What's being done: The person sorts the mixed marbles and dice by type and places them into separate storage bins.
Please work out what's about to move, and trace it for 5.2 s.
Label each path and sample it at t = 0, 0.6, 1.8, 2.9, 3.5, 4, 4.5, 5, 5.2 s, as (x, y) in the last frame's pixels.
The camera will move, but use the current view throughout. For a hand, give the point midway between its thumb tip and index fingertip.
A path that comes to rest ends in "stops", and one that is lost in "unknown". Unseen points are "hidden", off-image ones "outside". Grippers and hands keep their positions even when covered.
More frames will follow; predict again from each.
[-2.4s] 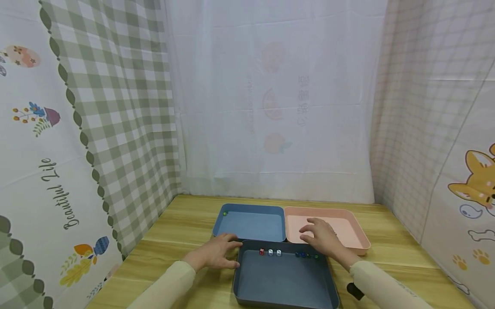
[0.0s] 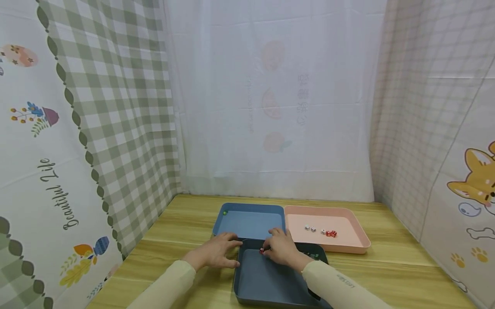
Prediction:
red die: (261, 251) (259, 253) (264, 236) (310, 218) (334, 223) (342, 230) (340, 234) stops
right hand: (269, 255) (265, 256) (270, 240) (316, 221) (342, 227) (352, 234) (350, 233) (344, 231) (342, 231)

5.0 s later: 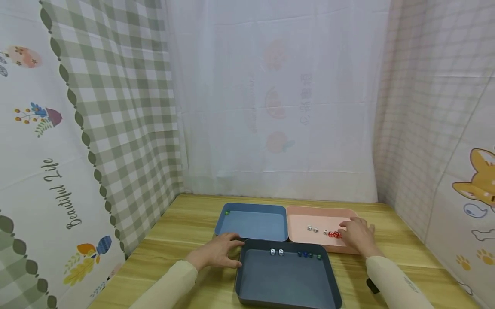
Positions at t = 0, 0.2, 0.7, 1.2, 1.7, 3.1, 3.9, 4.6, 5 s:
left hand: (248, 256) (247, 256) (247, 255) (250, 250) (259, 245) (301, 241) (307, 253) (305, 257) (305, 258)
right hand: (347, 231) (345, 231) (333, 234) (326, 240) (328, 249) (332, 258) stops

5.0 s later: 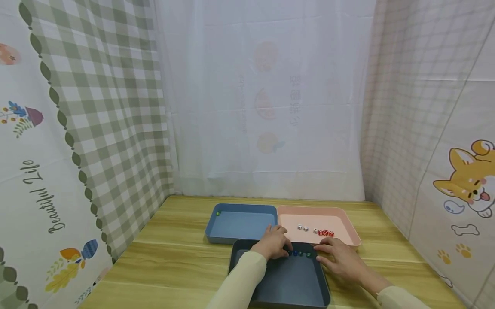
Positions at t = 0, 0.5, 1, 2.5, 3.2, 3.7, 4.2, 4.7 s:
blue marble: (290, 253) (289, 253) (291, 246) (243, 212) (242, 217) (241, 220) hidden hidden
left hand: (296, 257) (294, 258) (296, 249) (247, 213) (246, 219) (245, 222) (244, 219) (247, 213)

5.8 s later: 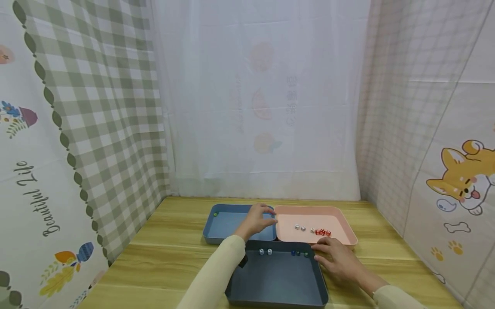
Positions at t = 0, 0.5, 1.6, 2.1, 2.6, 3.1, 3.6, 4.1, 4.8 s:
blue marble: (293, 253) (293, 253) (293, 253) (293, 253) (293, 253) (293, 253) (293, 247) (289, 240) (273, 224)
left hand: (282, 220) (295, 238) (298, 254) (299, 257) (298, 258) (298, 257) (298, 251) (294, 244) (278, 227)

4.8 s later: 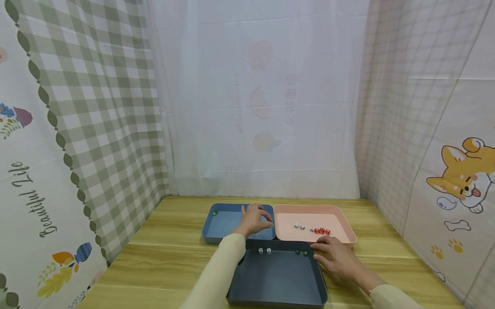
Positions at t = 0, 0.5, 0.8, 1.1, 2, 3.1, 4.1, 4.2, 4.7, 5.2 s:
blue marble: (272, 223) (257, 215) (248, 213) (245, 214) (238, 216) hidden (207, 235) stops
left hand: (277, 226) (262, 218) (254, 217) (249, 216) (242, 217) (246, 212) (269, 210) (272, 210) (289, 221) (298, 236)

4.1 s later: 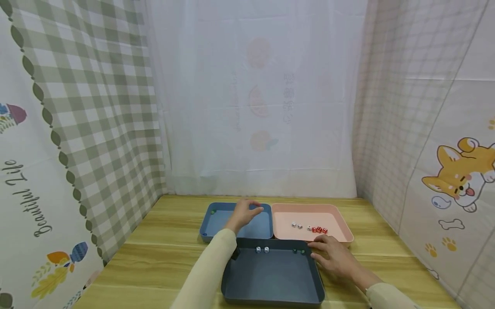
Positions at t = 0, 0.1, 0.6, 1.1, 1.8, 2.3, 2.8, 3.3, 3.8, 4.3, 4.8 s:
green marble: (295, 251) (295, 251) (295, 251) (295, 251) (295, 251) (295, 251) (295, 251) (295, 253) (294, 246) (287, 234) (275, 221)
left hand: (267, 209) (270, 209) (286, 220) (296, 235) (302, 250) (301, 253) (300, 257) (300, 258) (299, 251) (292, 239) (280, 224)

